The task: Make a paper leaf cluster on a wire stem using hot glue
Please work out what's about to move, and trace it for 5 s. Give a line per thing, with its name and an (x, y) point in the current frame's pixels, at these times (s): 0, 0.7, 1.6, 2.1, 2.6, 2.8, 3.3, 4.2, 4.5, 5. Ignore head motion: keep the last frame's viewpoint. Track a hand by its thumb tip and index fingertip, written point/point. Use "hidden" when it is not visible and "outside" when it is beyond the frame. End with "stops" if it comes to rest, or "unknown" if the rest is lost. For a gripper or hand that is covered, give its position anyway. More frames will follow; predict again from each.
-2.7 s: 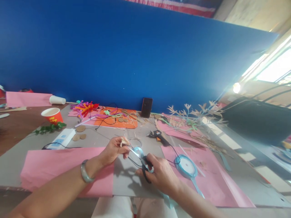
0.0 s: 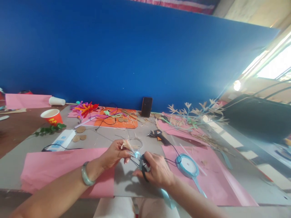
beige paper leaf cluster on wire stem: (126, 145) (125, 143) (121, 135) (122, 136) (121, 135) (120, 135) (120, 133) (122, 137) stops
black-handled scissors: (141, 165) (151, 149) (156, 152) (154, 154) (154, 154) (154, 154) (154, 154) hidden hidden hidden
black hot glue gun: (159, 136) (159, 136) (159, 136) (158, 136) (157, 133) (167, 120) (145, 134) (137, 140) stops
light blue ribbon strip: (165, 195) (160, 192) (165, 204) (165, 204) hidden hidden hidden hidden hidden hidden
left hand: (136, 155)/(131, 154) (132, 149)/(128, 149) (127, 140)/(125, 140) (129, 142)/(126, 141) (127, 139)/(125, 140) (127, 138)/(124, 139) (127, 137)/(123, 137) (127, 138)/(124, 139) stops
right hand: (135, 168)/(144, 164) (148, 153)/(156, 155) (164, 155)/(163, 153) (165, 144)/(167, 146) (163, 137)/(163, 138) (162, 129)/(163, 128) (147, 144)/(147, 148) (143, 152)/(143, 153) (143, 150)/(142, 151) (144, 149)/(143, 152)

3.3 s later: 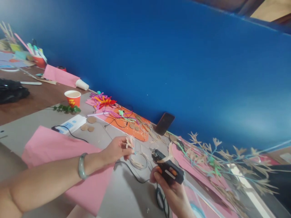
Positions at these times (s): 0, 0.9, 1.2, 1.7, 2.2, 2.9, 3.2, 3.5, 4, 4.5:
beige paper leaf cluster on wire stem: (129, 143) (130, 149) (131, 150) (131, 150) (131, 151) stops
black hot glue gun: (168, 168) (153, 169) (153, 169) (153, 169) (154, 170) (154, 170) (157, 172) (156, 172) (156, 172) (158, 173)
left hand: (136, 151)/(131, 149) (136, 153)/(132, 152) (136, 155)/(132, 153) (136, 155)/(132, 153) stops
right hand: (156, 172)/(153, 175) (148, 178)/(146, 177) (149, 176)/(145, 175) (150, 175)/(147, 178) (150, 176)/(147, 174) (151, 174)/(149, 176) (152, 176)/(149, 176) (152, 176)/(149, 173) stops

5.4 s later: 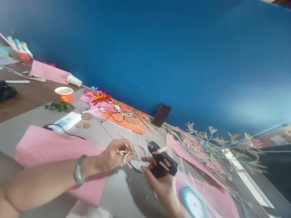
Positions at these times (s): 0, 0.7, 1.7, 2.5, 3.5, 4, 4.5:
beige paper leaf cluster on wire stem: (129, 153) (128, 154) (123, 135) (125, 139) (126, 141) (125, 138) (126, 143)
black hot glue gun: (162, 160) (163, 160) (184, 153) (178, 158) (183, 163) stops
left hand: (135, 157)/(132, 153) (135, 158)/(133, 155) (130, 141)/(128, 141) (131, 146)/(129, 145) (131, 148)/(130, 146) (131, 146)/(129, 144) (132, 150)/(131, 149)
right hand: (144, 166)/(146, 161) (146, 160)/(148, 160) (183, 157)/(183, 158) (177, 162)/(182, 160) (184, 185)/(184, 171) (152, 167)/(151, 154) (138, 159)/(141, 152)

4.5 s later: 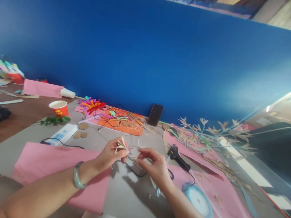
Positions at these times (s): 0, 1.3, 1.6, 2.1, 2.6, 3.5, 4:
beige paper leaf cluster on wire stem: (122, 146) (123, 154) (123, 154) (125, 153) (127, 154) (126, 152) (133, 149)
left hand: (129, 151)/(128, 151) (132, 158)/(126, 159) (133, 159)/(128, 160) (134, 161)/(131, 164) (135, 163)/(131, 160) (134, 159)/(128, 163) (136, 159)/(135, 161)
right hand: (135, 159)/(138, 152) (137, 161)/(135, 157) (140, 163)/(134, 162) (143, 169)/(132, 166) (141, 161)/(138, 163) (135, 162)/(135, 166) (136, 159)/(131, 167)

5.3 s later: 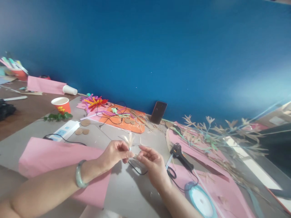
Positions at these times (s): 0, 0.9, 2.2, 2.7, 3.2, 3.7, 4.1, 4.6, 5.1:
beige paper leaf cluster on wire stem: (130, 142) (132, 141) (131, 144) (134, 148) (136, 158) (136, 160) (135, 157) stops
left hand: (135, 153)/(128, 154) (134, 149)/(130, 154) (135, 153)/(129, 154) (135, 156)/(129, 157) (133, 158)/(131, 161) (132, 159)/(133, 161) (129, 154)/(130, 155) (129, 156)/(130, 158) (131, 156)/(129, 160)
right hand: (138, 154)/(140, 148) (152, 145)/(154, 138) (156, 147)/(161, 131) (147, 153)/(153, 137) (140, 163)/(139, 162) (141, 158)/(140, 165) (145, 158)/(141, 173) (135, 166)/(137, 174) (135, 164)/(136, 170)

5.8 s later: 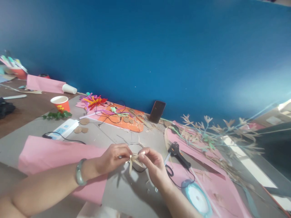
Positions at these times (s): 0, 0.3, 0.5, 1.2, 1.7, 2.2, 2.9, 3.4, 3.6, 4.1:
beige paper leaf cluster on wire stem: (134, 159) (134, 159) (134, 158) (136, 163) (136, 165) (135, 160) (133, 154) (132, 152) stops
left hand: (131, 159)/(131, 161) (131, 158)/(130, 160) (131, 158)/(131, 160) (134, 164)/(135, 166) (135, 165)/(136, 168) (133, 161)/(130, 164) (130, 154)/(126, 157) (131, 154)/(126, 155) stops
right hand: (140, 154)/(140, 157) (140, 151)/(142, 157) (141, 152)/(142, 155) (140, 151)/(141, 157) (139, 159)/(139, 156) (146, 145)/(143, 146) (146, 145)/(142, 153) (147, 144)/(144, 152) (150, 143)/(148, 157) (139, 149)/(140, 150)

